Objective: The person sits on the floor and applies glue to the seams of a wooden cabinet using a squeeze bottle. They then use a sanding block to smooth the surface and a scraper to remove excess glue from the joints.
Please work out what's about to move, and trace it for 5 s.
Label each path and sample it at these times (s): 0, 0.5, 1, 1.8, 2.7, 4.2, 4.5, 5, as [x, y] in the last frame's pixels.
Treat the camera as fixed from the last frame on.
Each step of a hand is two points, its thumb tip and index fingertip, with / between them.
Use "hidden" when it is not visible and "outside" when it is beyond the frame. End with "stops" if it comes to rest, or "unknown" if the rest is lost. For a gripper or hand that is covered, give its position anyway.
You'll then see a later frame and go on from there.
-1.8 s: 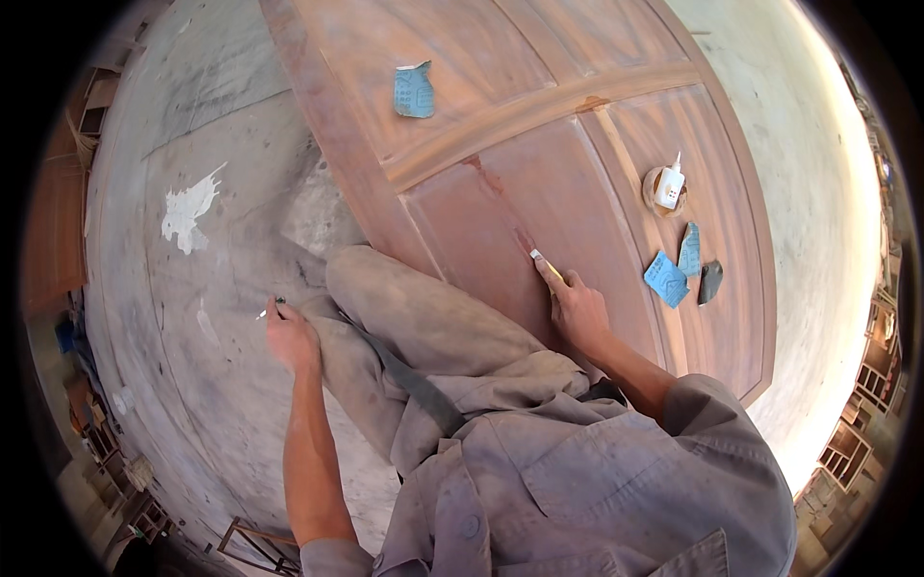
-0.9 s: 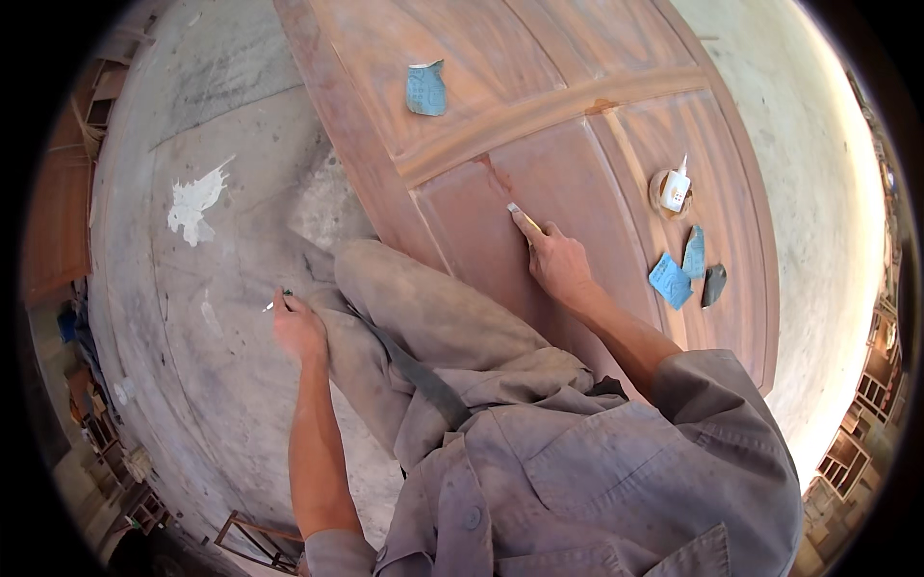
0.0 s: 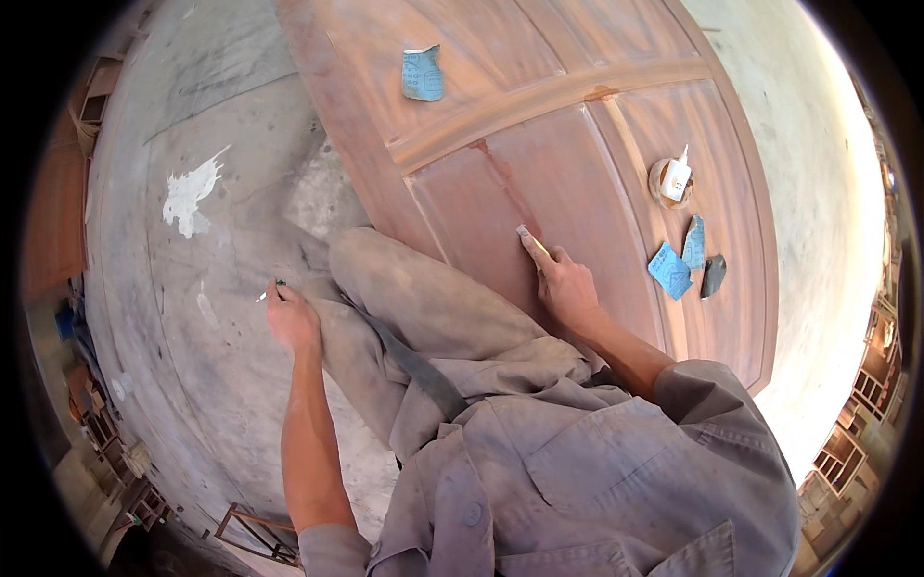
yellow-handled metal scraper: [534, 242] [515, 205] [510, 191] [523, 205] [499, 168] [494, 156] [487, 155] [485, 154]
right hand: [547, 271]/[530, 240] [526, 232]/[510, 200] [520, 215]/[504, 186] [534, 229]/[516, 198] [515, 187]/[497, 160] [509, 175]/[493, 152] [504, 176]/[489, 150] [501, 177]/[486, 149]

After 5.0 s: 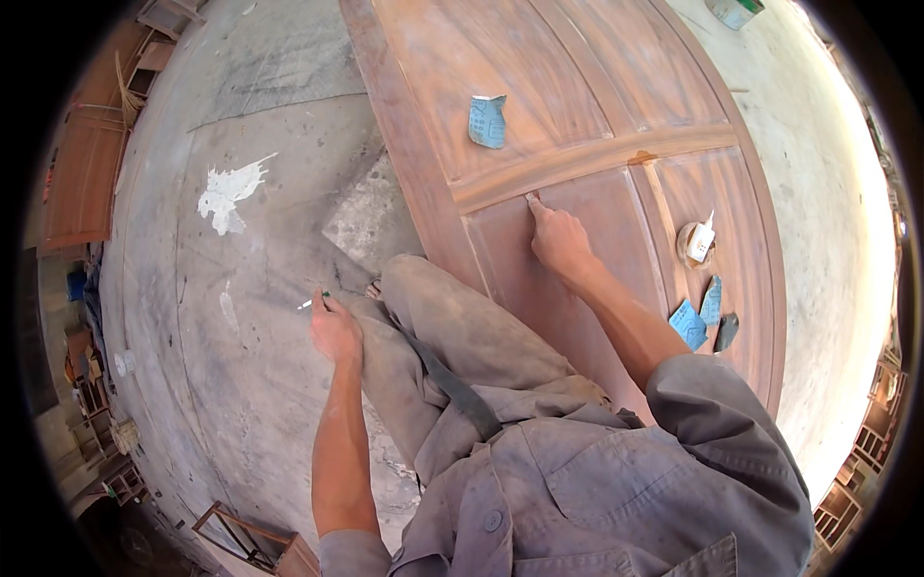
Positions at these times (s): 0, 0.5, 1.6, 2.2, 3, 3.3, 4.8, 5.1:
yellow-handled metal scraper: [536, 203] [532, 206] [642, 197] [646, 191] [642, 185] [646, 176] [620, 176] [615, 175]
right hand: [548, 226]/[537, 199] [543, 231]/[533, 202] [646, 209]/[642, 187] [647, 206]/[643, 180] [649, 196]/[645, 174] [649, 189]/[647, 169] [621, 191]/[625, 169] [618, 189]/[624, 166]

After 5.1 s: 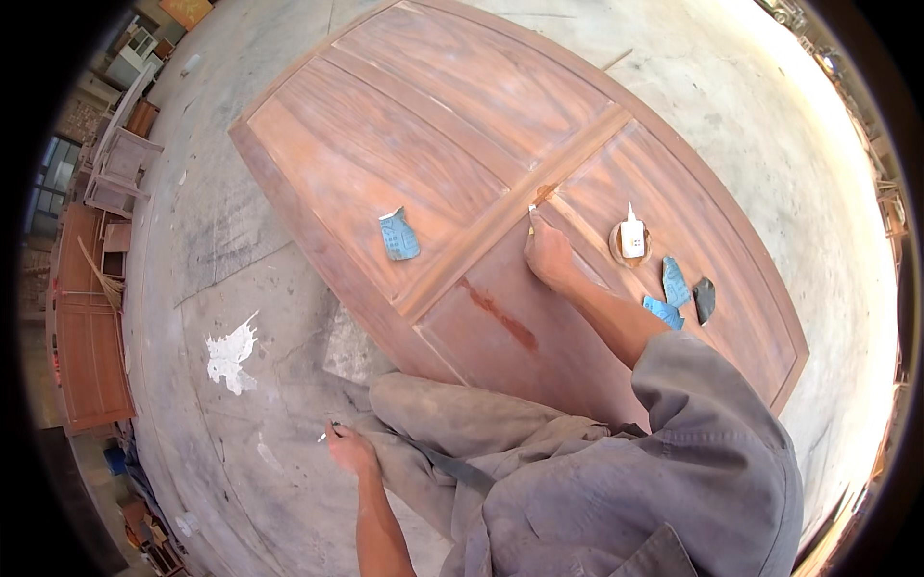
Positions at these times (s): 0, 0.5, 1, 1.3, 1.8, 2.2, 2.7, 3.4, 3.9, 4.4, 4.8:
yellow-handled metal scraper: [533, 221] [545, 203] [550, 196] [554, 199] [558, 197] [540, 213] [543, 201] [424, 405] [448, 379] [579, 332] [606, 348]
right hand: [540, 232]/[537, 208] [545, 220]/[546, 195] [541, 216]/[548, 191] [544, 218]/[551, 196] [547, 214]/[556, 191] [539, 222]/[546, 198] [548, 214]/[550, 191] [447, 385]/[416, 398] [443, 376]/[433, 373] [566, 322]/[572, 319] [623, 288]/[619, 274]

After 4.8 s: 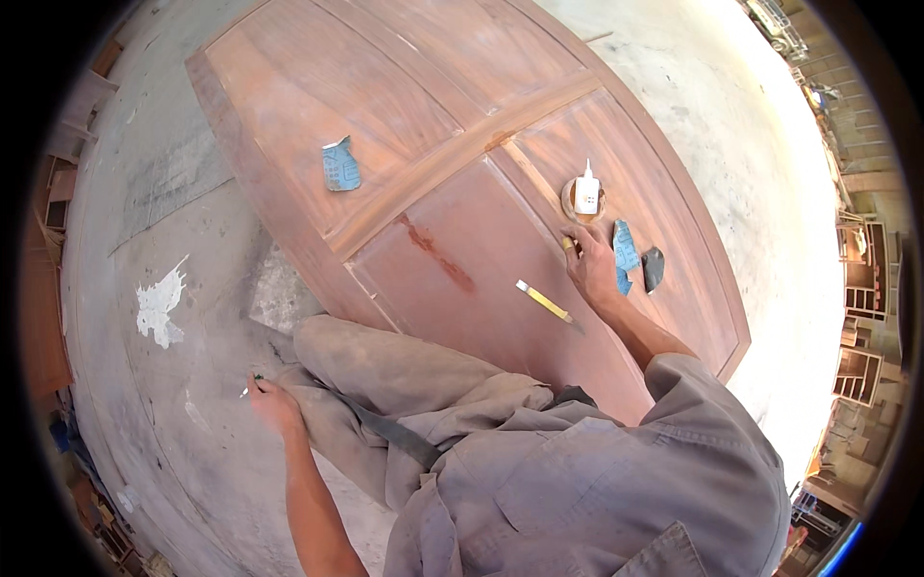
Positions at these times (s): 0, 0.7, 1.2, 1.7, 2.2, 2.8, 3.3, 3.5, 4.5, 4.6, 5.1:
right hand: [573, 245]/[570, 230] [587, 198]/[584, 194] [585, 199]/[584, 198] [588, 196]/[585, 189] [517, 143]/[517, 138] [519, 166]/[511, 137] [508, 171]/[506, 136] [500, 175]/[501, 141] [503, 181]/[500, 149] [508, 177]/[505, 145] [500, 174]/[494, 146]

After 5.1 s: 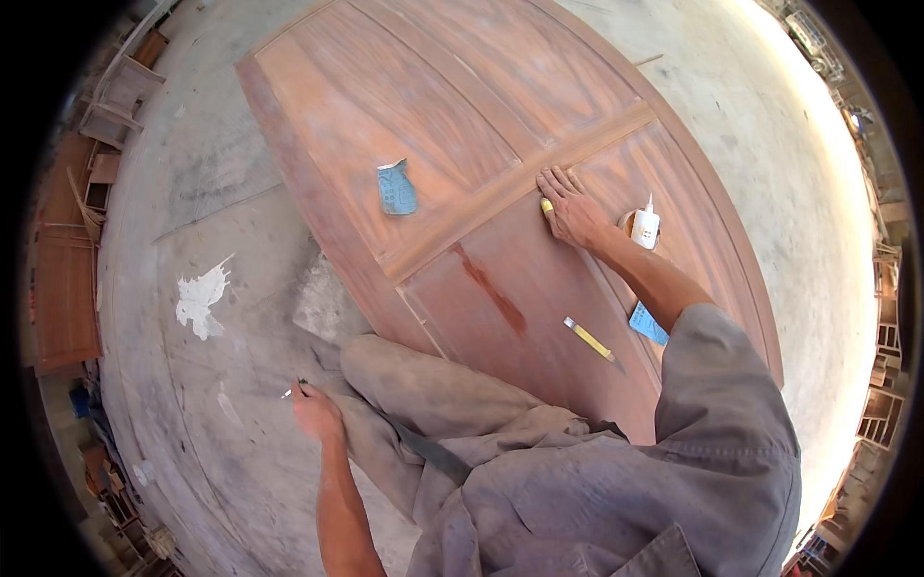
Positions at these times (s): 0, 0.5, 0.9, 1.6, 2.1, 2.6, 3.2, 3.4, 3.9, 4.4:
right hand: [551, 206]/[545, 177] [550, 212]/[549, 181] [551, 205]/[557, 173] [622, 218]/[617, 202] [630, 232]/[628, 231] [632, 226]/[631, 219] [549, 179]/[545, 162] [555, 180]/[548, 155] [559, 178]/[556, 151] [543, 183]/[540, 156]

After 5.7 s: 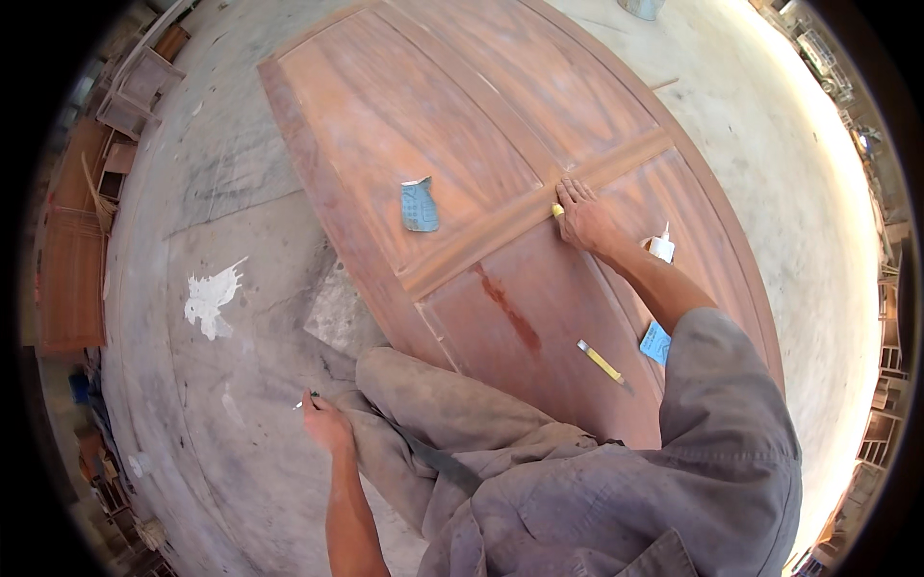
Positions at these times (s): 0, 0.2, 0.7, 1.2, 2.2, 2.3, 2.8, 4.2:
right hand: [560, 205]/[563, 180] [560, 194]/[561, 170] [553, 218]/[554, 190] [657, 244]/[653, 236] [652, 259]/[651, 255] [652, 260]/[651, 255] [541, 320]/[538, 313] [515, 332]/[512, 297]

